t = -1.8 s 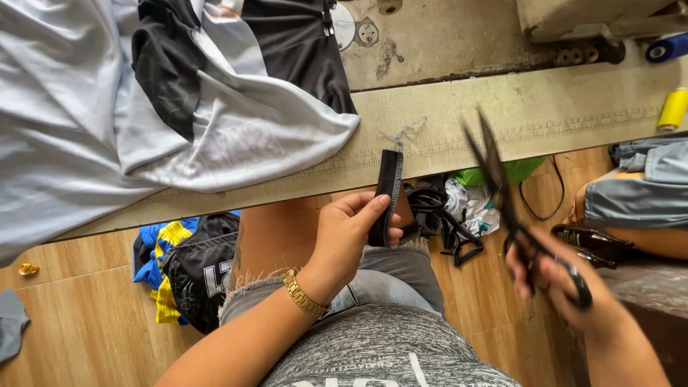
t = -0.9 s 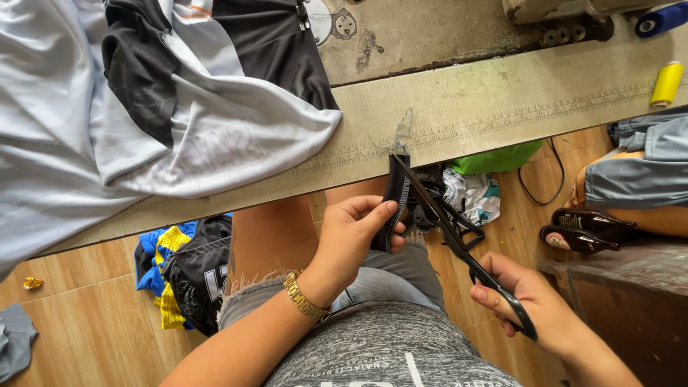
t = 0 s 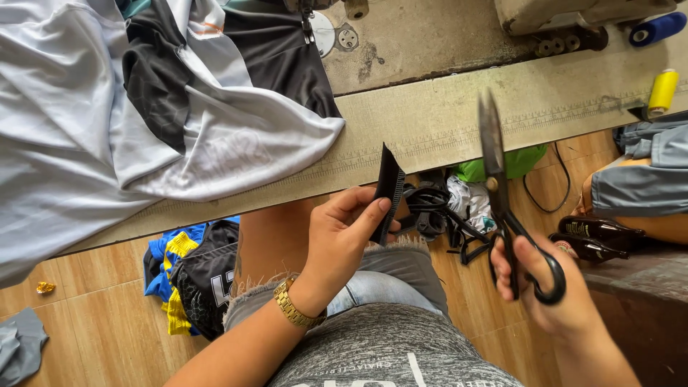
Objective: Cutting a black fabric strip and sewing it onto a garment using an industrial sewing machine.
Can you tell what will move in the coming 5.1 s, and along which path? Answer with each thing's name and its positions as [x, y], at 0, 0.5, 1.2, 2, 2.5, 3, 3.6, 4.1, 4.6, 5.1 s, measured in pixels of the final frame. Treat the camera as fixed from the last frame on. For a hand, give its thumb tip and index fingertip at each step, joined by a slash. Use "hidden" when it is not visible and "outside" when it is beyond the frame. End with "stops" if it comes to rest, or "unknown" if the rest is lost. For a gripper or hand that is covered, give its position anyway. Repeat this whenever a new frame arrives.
black tailor's scissors: [501, 204] [497, 88] stops
black fabric strip: [387, 196] [317, 230] [270, 281] [219, 234] [281, 141] [295, 167] [283, 161] [266, 167] [274, 152] [276, 142]
light grey and black jersey: [140, 113] [140, 113] [140, 113] [140, 113] [140, 113] [128, 76] [142, 87] stops
yellow thread spool: [662, 92] [662, 92] [666, 81] [578, 56] stops
left hand: [387, 204]/[388, 204] [318, 235]/[317, 232] [265, 283]/[268, 264] [38, 76]/[30, 91] [289, 64]/[292, 58] [305, 118]/[301, 102] [304, 116]/[297, 103] [306, 102]/[311, 88] [317, 79]/[302, 8] [314, 65]/outside
right hand: [514, 239]/[499, 249] [552, 112]/[560, 100] [639, 89]/[642, 76] [375, 376]/[346, 353] [350, 107]/[353, 94] [323, 174]/[317, 161] [327, 153]/[318, 124] [326, 151]/[313, 114] [329, 142]/[313, 102] [328, 129]/[312, 84]

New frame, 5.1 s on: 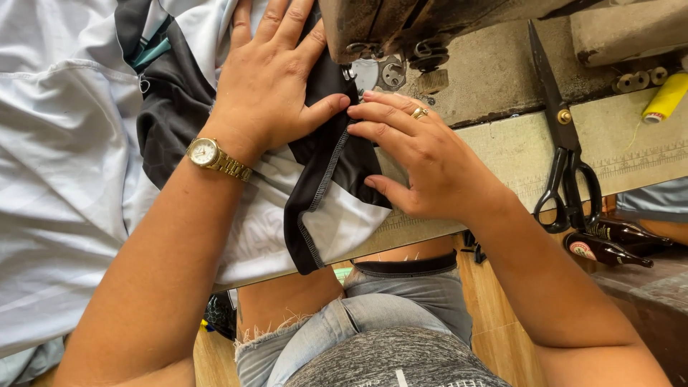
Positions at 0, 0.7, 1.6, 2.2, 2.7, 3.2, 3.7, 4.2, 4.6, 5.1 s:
black fabric strip: [306, 193] [304, 191] [304, 187] [342, 212] [352, 205] [353, 202] [352, 196] [346, 203] [345, 200] [347, 196]
light grey and black jersey: [156, 151] [155, 151] [159, 151] [167, 171] [161, 168] [162, 161] [160, 163] [165, 162] [161, 158] [162, 156]
left hand: [348, 98]/[330, 14] [354, 99]/[330, 13] [324, 84]/[315, 26] [333, 146]/[343, 137] [350, 150]/[351, 142] [346, 145]/[347, 136] [338, 149]/[356, 129] [344, 146]/[352, 133] [343, 140]/[350, 131] [346, 130]/[348, 121]
right hand: [365, 179]/[350, 131] [368, 183]/[355, 133] [369, 175]/[359, 133] [385, 207]/[376, 207] [378, 209]/[375, 207] [376, 212]/[372, 201] [635, 111]/[663, 74] [630, 116]/outside [627, 114]/outside [628, 110]/outside

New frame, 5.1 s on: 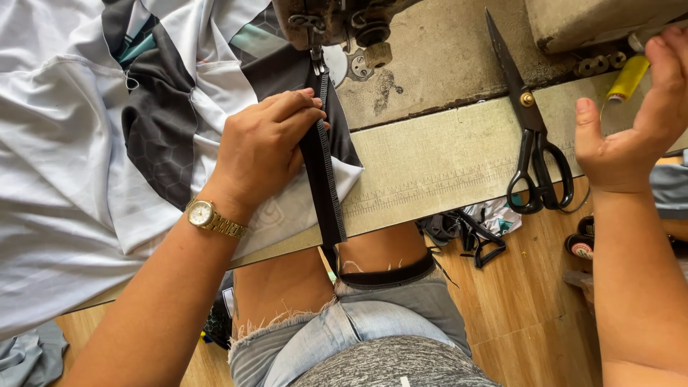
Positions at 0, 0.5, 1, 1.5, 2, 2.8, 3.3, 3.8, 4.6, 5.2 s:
black fabric strip: [324, 185] [323, 184] [322, 189] [289, 183] [278, 192] [331, 191] [331, 191] [315, 191] [334, 191] [334, 188]
light grey and black jersey: [144, 145] [144, 147] [132, 152] [121, 157] [122, 152] [133, 142] [134, 144] [143, 142] [142, 131] [137, 134]
left hand: [319, 122]/[323, 114] [318, 122]/[324, 115] [315, 128]/[324, 116] [243, 85]/[248, 93] [256, 111]/[248, 88] [319, 167]/[344, 147] [323, 160]/[341, 142] [298, 115]/[301, 100] [328, 153]/[342, 144] [327, 131]/[339, 113]
right hand: [588, 95]/[653, 41] [603, 94]/[611, 67] [595, 84]/[647, 34] [341, 199]/[338, 201] [344, 209]/[331, 209] [345, 213]/[341, 215] [345, 209]/[338, 212] [347, 199]/[331, 197] [347, 207]/[346, 209] [353, 194]/[346, 168]

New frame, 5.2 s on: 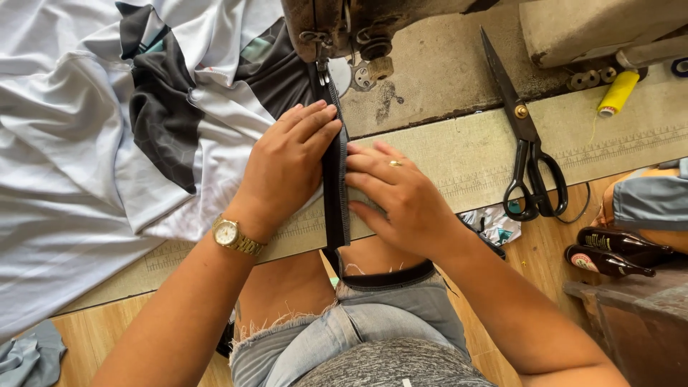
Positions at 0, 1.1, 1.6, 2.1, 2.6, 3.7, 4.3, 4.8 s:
black fabric strip: [334, 193] [339, 214] [265, 201] [340, 207] [341, 209] [280, 184] [342, 203] [336, 189]
light grey and black jersey: [148, 140] [132, 162] [133, 154] [160, 143] [157, 141] [151, 140] [156, 137] [152, 130]
left hand: [328, 140]/[340, 123] [314, 181]/[330, 145] [257, 111]/[255, 109] [331, 187]/[349, 173] [333, 190]/[352, 178] [260, 80]/[270, 76] [333, 188]/[348, 174] [325, 144]/[342, 128]
right hand: [352, 200]/[346, 175] [380, 275]/[367, 272] [345, 209]/[339, 212] [353, 234]/[352, 232] [354, 230]/[353, 233] [354, 210]/[341, 218] [360, 216]/[357, 221] [354, 195]/[341, 176]

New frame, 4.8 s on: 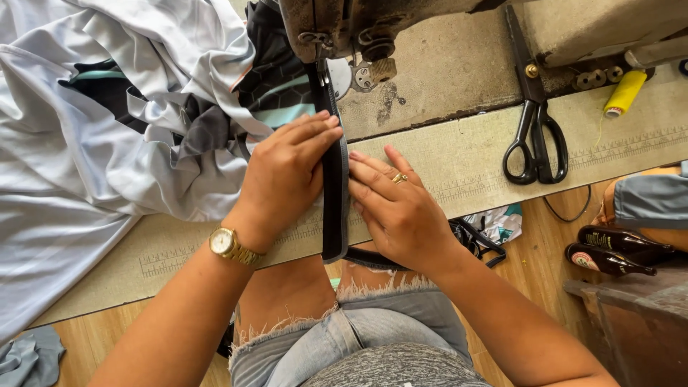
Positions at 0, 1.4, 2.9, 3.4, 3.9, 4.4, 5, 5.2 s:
black fabric strip: [335, 193] [326, 224] [352, 222] [349, 212] [329, 223] [282, 206] [287, 212] [329, 213]
light grey and black jersey: [145, 134] [127, 191] [154, 168] [151, 158] [142, 155] [128, 163] [139, 155] [149, 150]
left hand: [324, 147]/[341, 131] [299, 238]/[311, 175] [337, 230]/[354, 210] [339, 200]/[353, 174] [287, 147]/[309, 123] [264, 131]/[280, 113] [261, 133]/[287, 109] [307, 203]/[339, 179]
right hand: [354, 200]/[341, 180] [377, 212]/[339, 197] [372, 229]/[364, 238] [364, 220]/[350, 213] [379, 315]/[367, 296] [359, 322]/[321, 322] [342, 227]/[335, 230] [349, 231]/[346, 232]

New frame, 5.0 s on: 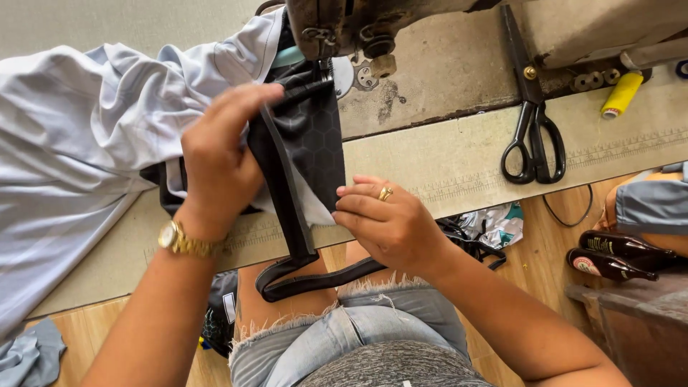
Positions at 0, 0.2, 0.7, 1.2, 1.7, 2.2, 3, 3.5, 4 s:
black fabric strip: [286, 199] [327, 201] [343, 209] [334, 194] [326, 186] [311, 252] [286, 215] [340, 223] [335, 201]
light grey and black jersey: [145, 140] [155, 135] [155, 136] [148, 131] [145, 125] [128, 202] [151, 187] stops
left hand: [262, 121]/[287, 98] [306, 191]/[337, 168] [323, 201]/[352, 181] [316, 154]/[341, 129] [177, 140]/[129, 138] [303, 202]/[319, 159] [269, 157]/[300, 139] [328, 213]/[349, 195] [320, 195]/[346, 170]
right hand: [340, 216]/[333, 219] [347, 219]/[344, 221] [358, 217]/[349, 218] [339, 208]/[332, 173] [338, 201]/[335, 184] [347, 354]/[318, 359] [361, 244]/[349, 242] [358, 239]/[348, 240] [347, 237]/[340, 217]

